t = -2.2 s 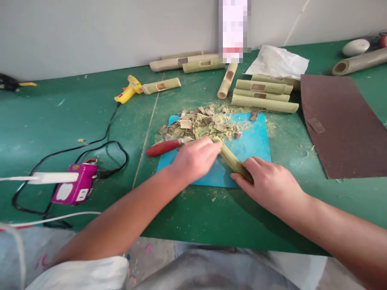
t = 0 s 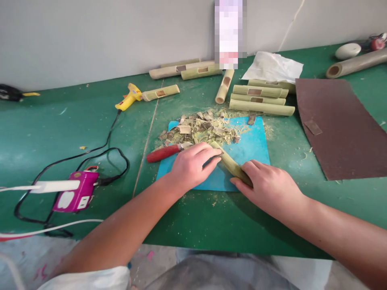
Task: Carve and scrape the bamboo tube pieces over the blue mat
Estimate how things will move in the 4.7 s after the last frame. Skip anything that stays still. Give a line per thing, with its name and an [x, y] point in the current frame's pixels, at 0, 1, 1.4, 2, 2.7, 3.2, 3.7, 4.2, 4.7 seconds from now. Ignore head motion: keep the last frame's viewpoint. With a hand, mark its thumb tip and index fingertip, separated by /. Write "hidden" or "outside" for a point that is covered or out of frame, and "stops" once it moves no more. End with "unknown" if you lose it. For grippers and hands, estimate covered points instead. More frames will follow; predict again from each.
left hand: [218, 157]/[220, 152] [210, 150]/[218, 152] [210, 150]/[216, 150] [214, 154]/[222, 149] [212, 150]/[215, 150] [215, 153]/[217, 151] [217, 155]/[220, 151] [217, 160]/[225, 155] [224, 165]/[226, 157]

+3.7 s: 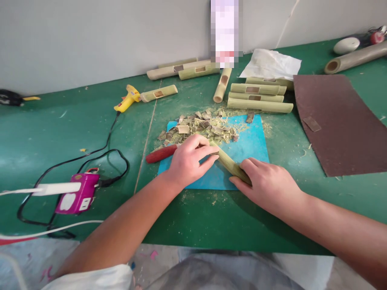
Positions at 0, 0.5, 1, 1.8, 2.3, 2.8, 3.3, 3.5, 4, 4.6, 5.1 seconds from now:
left hand: [216, 154]/[219, 150] [216, 159]/[224, 154] [223, 164]/[225, 156] [219, 155]/[220, 152] [217, 157]/[222, 153] [222, 163]/[227, 158] [214, 155]/[218, 153] [214, 155]/[218, 153] [219, 161]/[223, 157] [207, 150]/[212, 144] [210, 148]/[214, 145]

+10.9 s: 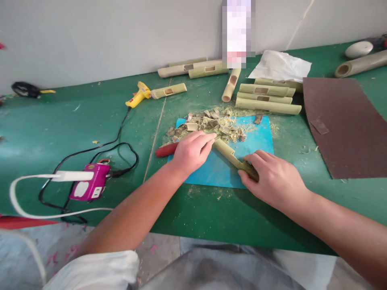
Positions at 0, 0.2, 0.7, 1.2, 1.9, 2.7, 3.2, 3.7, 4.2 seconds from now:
left hand: [213, 141]/[217, 137] [215, 144]/[220, 140] [222, 150]/[226, 147] [218, 149]/[221, 147] [222, 150]/[227, 147] [222, 150]/[225, 148] stops

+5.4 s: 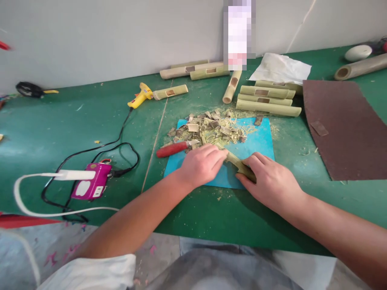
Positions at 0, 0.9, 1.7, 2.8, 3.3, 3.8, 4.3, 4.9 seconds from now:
small brown sandpaper piece: hidden [202, 145] [208, 153] [219, 159] [216, 150] [206, 136] [216, 156] [222, 159]
left hand: [222, 154]/[224, 152] [212, 142]/[216, 141] [221, 158]/[222, 155] [222, 157]/[222, 155] [215, 148]/[221, 141] [207, 140]/[208, 139] [225, 161]/[224, 157] [225, 163]/[228, 160]
right hand: [242, 171]/[247, 171] [253, 161]/[249, 153] [254, 161]/[243, 154] [240, 165]/[242, 156] stops

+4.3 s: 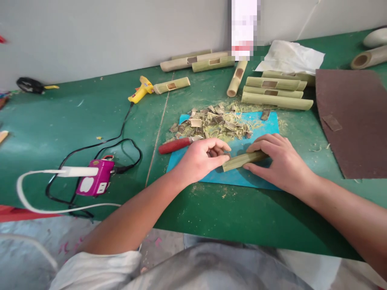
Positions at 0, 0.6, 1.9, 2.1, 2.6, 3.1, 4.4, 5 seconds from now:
left hand: [230, 158]/[229, 154] [231, 160]/[233, 157] [231, 162]/[226, 161] [232, 162]/[225, 161] [233, 161]/[226, 161] [237, 161]/[229, 162] [233, 161]/[227, 163] [212, 132]/[214, 133]
right hand: [246, 162]/[248, 154] [246, 162]/[249, 154] [246, 164]/[249, 154] [245, 163]/[248, 155] [245, 163]/[250, 155] [246, 163]/[250, 155] [245, 164]/[250, 155] [261, 146]/[264, 135]

